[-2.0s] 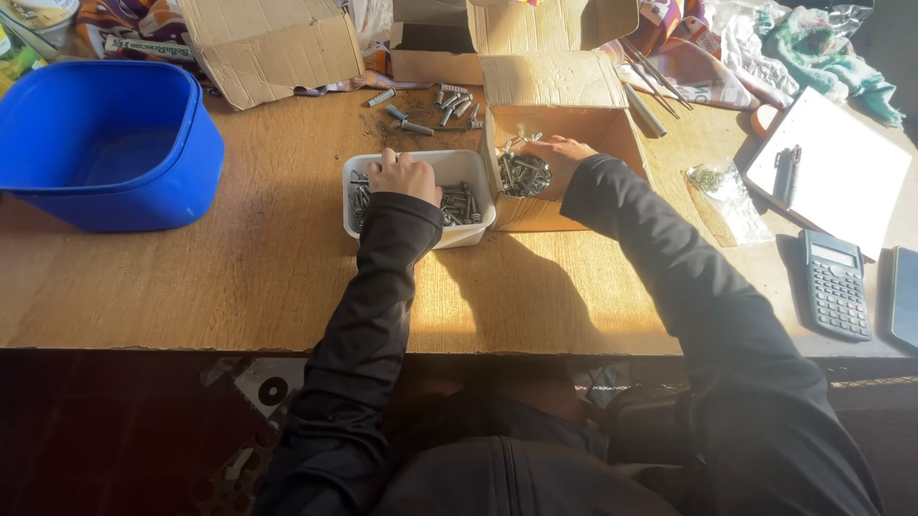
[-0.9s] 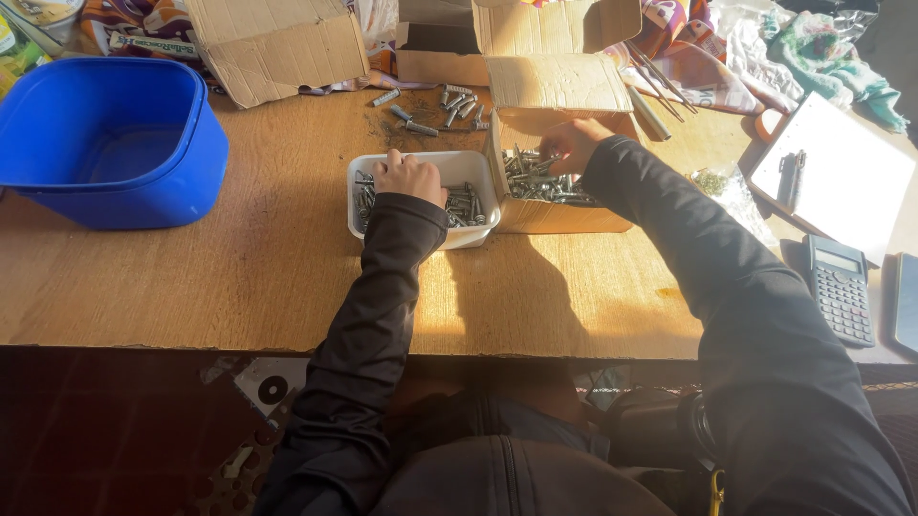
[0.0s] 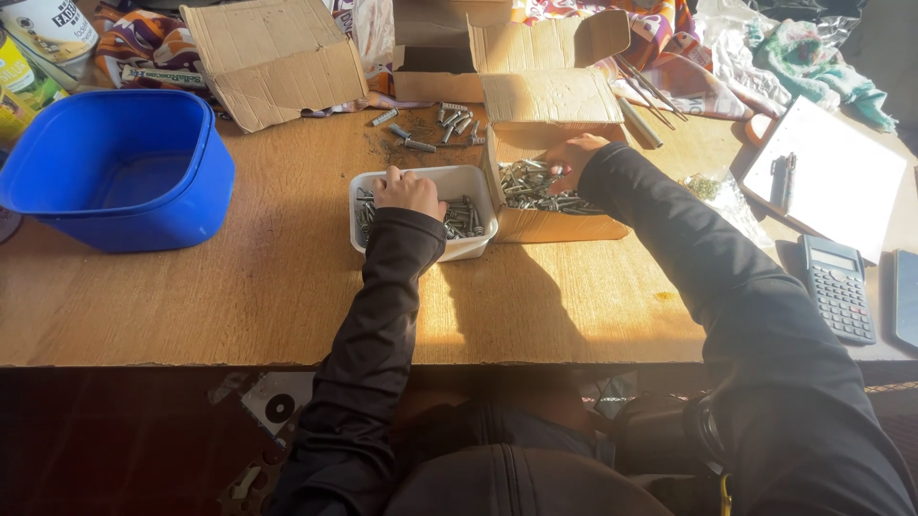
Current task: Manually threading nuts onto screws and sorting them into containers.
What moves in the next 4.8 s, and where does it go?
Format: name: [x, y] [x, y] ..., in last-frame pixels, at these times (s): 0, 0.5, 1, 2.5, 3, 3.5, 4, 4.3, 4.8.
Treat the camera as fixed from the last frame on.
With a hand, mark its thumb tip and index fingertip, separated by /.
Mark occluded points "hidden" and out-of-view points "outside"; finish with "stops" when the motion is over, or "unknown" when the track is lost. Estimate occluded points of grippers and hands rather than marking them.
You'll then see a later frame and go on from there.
silver screw with washer: hidden [403, 199] [411, 205] [501, 161] [521, 145] hidden hidden hidden hidden
left hand: [441, 204]/[427, 204] [421, 199]/[417, 198] [413, 212]/[421, 213] [508, 185]/[509, 174] [473, 181]/[472, 171] [439, 213]/[444, 219] [443, 227]/[441, 228] [441, 220]/[445, 219] [443, 215]/[443, 212]
right hand: [547, 192]/[549, 173] [568, 158]/[577, 156] [486, 192]/[485, 185] [504, 152]/[495, 148] [511, 148]/[519, 136] [517, 172]/[530, 148] [507, 165]/[512, 149] [496, 168]/[501, 154] [490, 173]/[494, 157]

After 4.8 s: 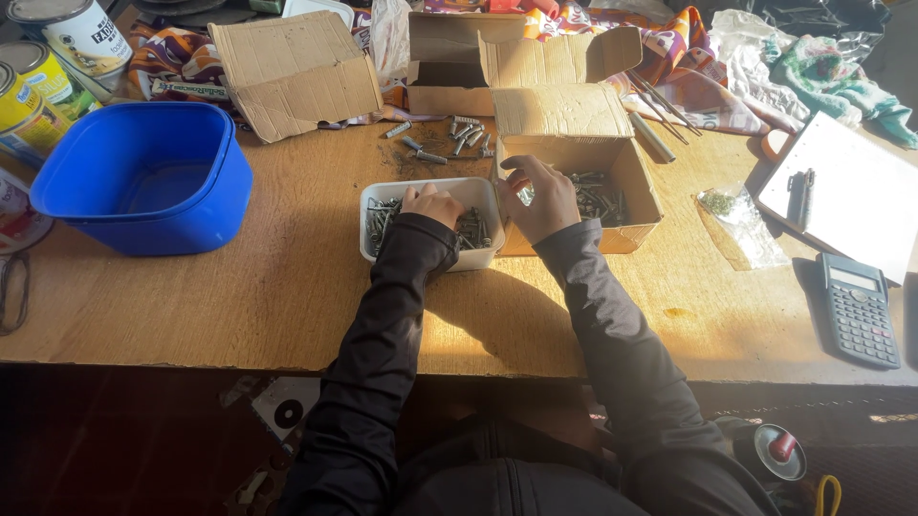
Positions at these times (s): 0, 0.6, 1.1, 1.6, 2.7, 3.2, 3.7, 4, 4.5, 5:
silver screw with washer: hidden [487, 168] [507, 162] [507, 168] [533, 171] hidden hidden hidden hidden hidden
silver screw with washer: hidden hidden hidden hidden hidden hidden hidden [477, 182] [486, 173] [504, 153]
left hand: [453, 223]/[454, 220] [499, 177]/[492, 157] [514, 185]/[512, 183] [514, 190]/[518, 194] [468, 225]/[463, 220] [461, 226]/[459, 230] [462, 227]/[460, 225] [471, 189]/[468, 185] [493, 167]/[484, 168] [509, 184]/[509, 182]
right hand: [500, 182]/[503, 166] [486, 185]/[490, 169] [496, 171]/[498, 165] [512, 158]/[502, 155] [530, 185]/[540, 186] [517, 180]/[527, 187] [503, 171]/[517, 185] [498, 175]/[506, 178] [490, 184]/[498, 178] [497, 169]/[503, 166]

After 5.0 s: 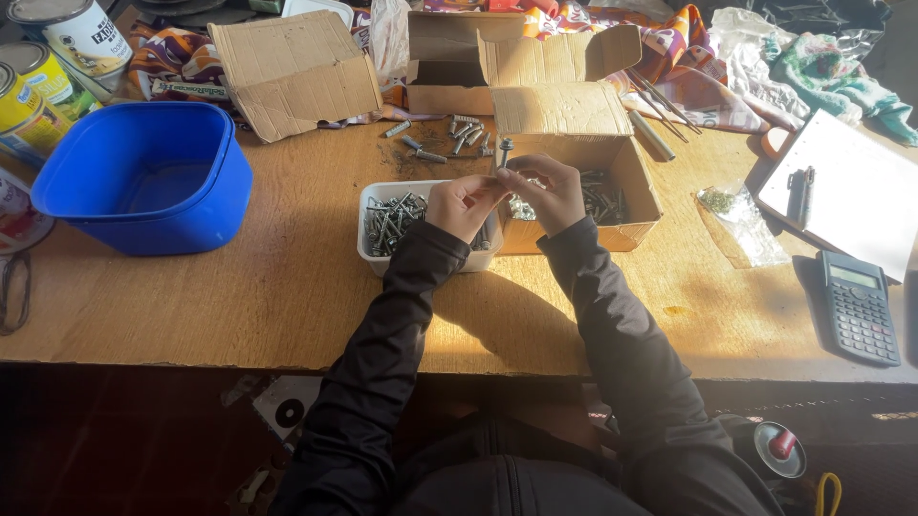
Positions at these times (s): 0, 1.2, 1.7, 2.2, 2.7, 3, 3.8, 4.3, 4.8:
silver screw with washer: [505, 153] [515, 166] [512, 166] [524, 163] hidden hidden hidden hidden hidden
silver screw with washer: hidden hidden hidden hidden hidden hidden [420, 181] [477, 174] [509, 167]
left hand: [511, 184]/[510, 183] [517, 187]/[523, 186] [517, 186]/[524, 184] [526, 192]/[526, 189] [447, 199]/[444, 192] [424, 214]/[425, 211] [437, 180]/[433, 174] [467, 161]/[456, 151] [515, 190]/[513, 180]
right hand: [498, 169]/[504, 166] [518, 156]/[503, 152] [512, 165]/[506, 164] [519, 157]/[520, 166] [526, 199]/[543, 194] [532, 176]/[547, 181] [521, 168]/[530, 176] [472, 202]/[476, 175] [505, 170]/[505, 165]

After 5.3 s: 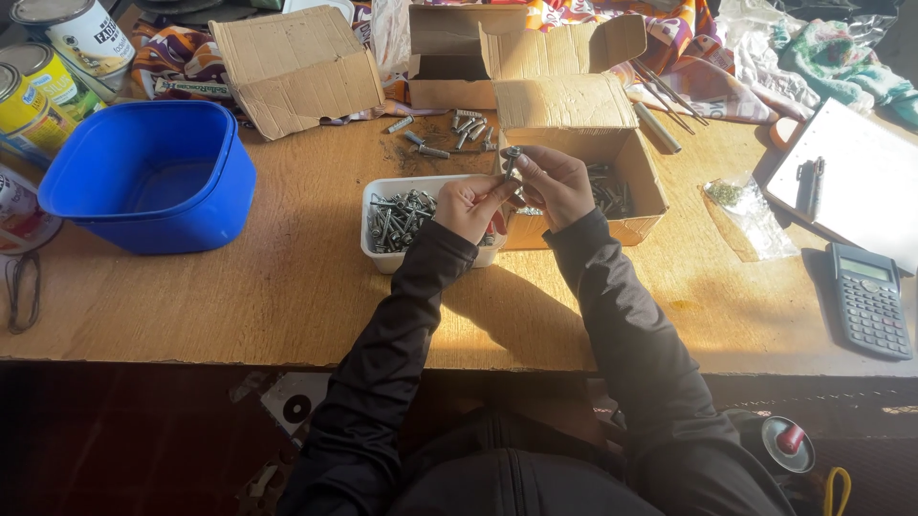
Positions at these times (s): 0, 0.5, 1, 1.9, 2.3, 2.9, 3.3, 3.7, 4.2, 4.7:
silver screw with washer: hidden hidden hidden hidden [502, 158] [501, 161] [505, 161] [504, 154] [533, 140] hidden
left hand: [516, 184]/[522, 174] [514, 184]/[522, 176] [496, 175]/[495, 169] [467, 176]/[451, 186] [490, 166]/[486, 158] [513, 185]/[503, 176] [521, 186]/[515, 182] [515, 179]/[510, 177] [488, 170]/[478, 146] [451, 212]/[438, 215]
right hand: [518, 160]/[510, 154] [506, 167]/[500, 162] [510, 163]/[510, 166] [519, 165]/[526, 164] [498, 165]/[494, 161] [499, 162]/[500, 153] [510, 152]/[500, 146] [506, 160]/[497, 153] [522, 145]/[519, 143] [553, 155]/[568, 167]

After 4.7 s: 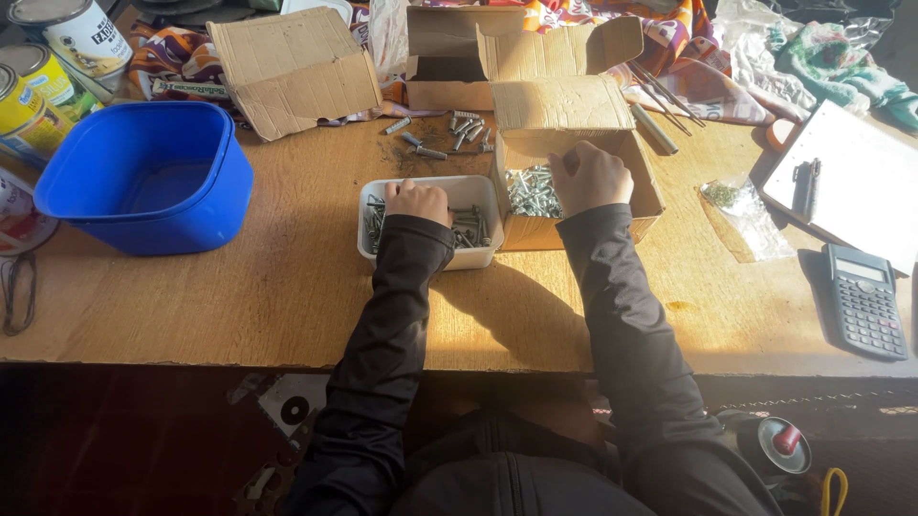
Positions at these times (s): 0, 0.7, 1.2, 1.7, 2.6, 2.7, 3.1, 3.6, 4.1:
silver screw with washer: hidden [465, 176] [482, 164] [502, 157] [506, 161] [508, 161] [511, 160] [517, 151] hidden
left hand: [449, 212]/[437, 215] [456, 183]/[456, 173] [493, 168]/[469, 132] [505, 182]/[508, 185] [503, 182]/[510, 182] [505, 183]/[514, 184] [507, 181]/[518, 184] [495, 174]/[489, 161] [443, 227]/[447, 219]
right hand: [551, 156]/[566, 168] [485, 180]/[497, 183] [481, 182]/[484, 174] [502, 160]/[500, 155] [507, 160]/[500, 153] [510, 158]/[504, 153] [513, 155]/[501, 155] [512, 165]/[518, 158] [521, 173]/[531, 166]

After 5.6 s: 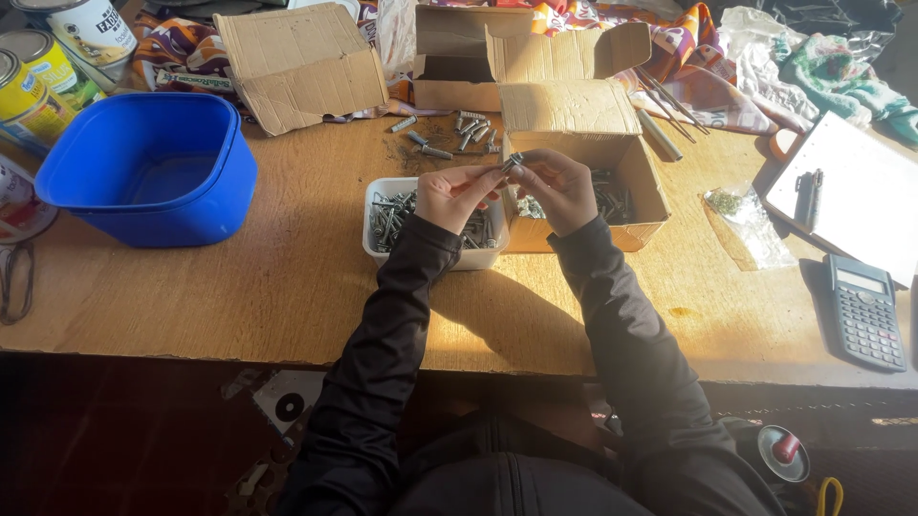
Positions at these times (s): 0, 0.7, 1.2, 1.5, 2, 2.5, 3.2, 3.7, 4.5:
left hand: [504, 174]/[503, 172] [518, 187]/[517, 181] [506, 178]/[514, 173] [511, 182]/[525, 181] [516, 187]/[526, 195] [507, 173]/[508, 166] [427, 215]/[430, 207] [454, 174]/[465, 168] [520, 195]/[515, 185]
right hand: [509, 169]/[508, 160] [516, 164]/[509, 155] [513, 168]/[506, 155] [519, 163]/[508, 158] [522, 160]/[508, 159] [517, 162]/[508, 157] [523, 179]/[535, 168] [514, 174]/[522, 172] [510, 166]/[509, 159]

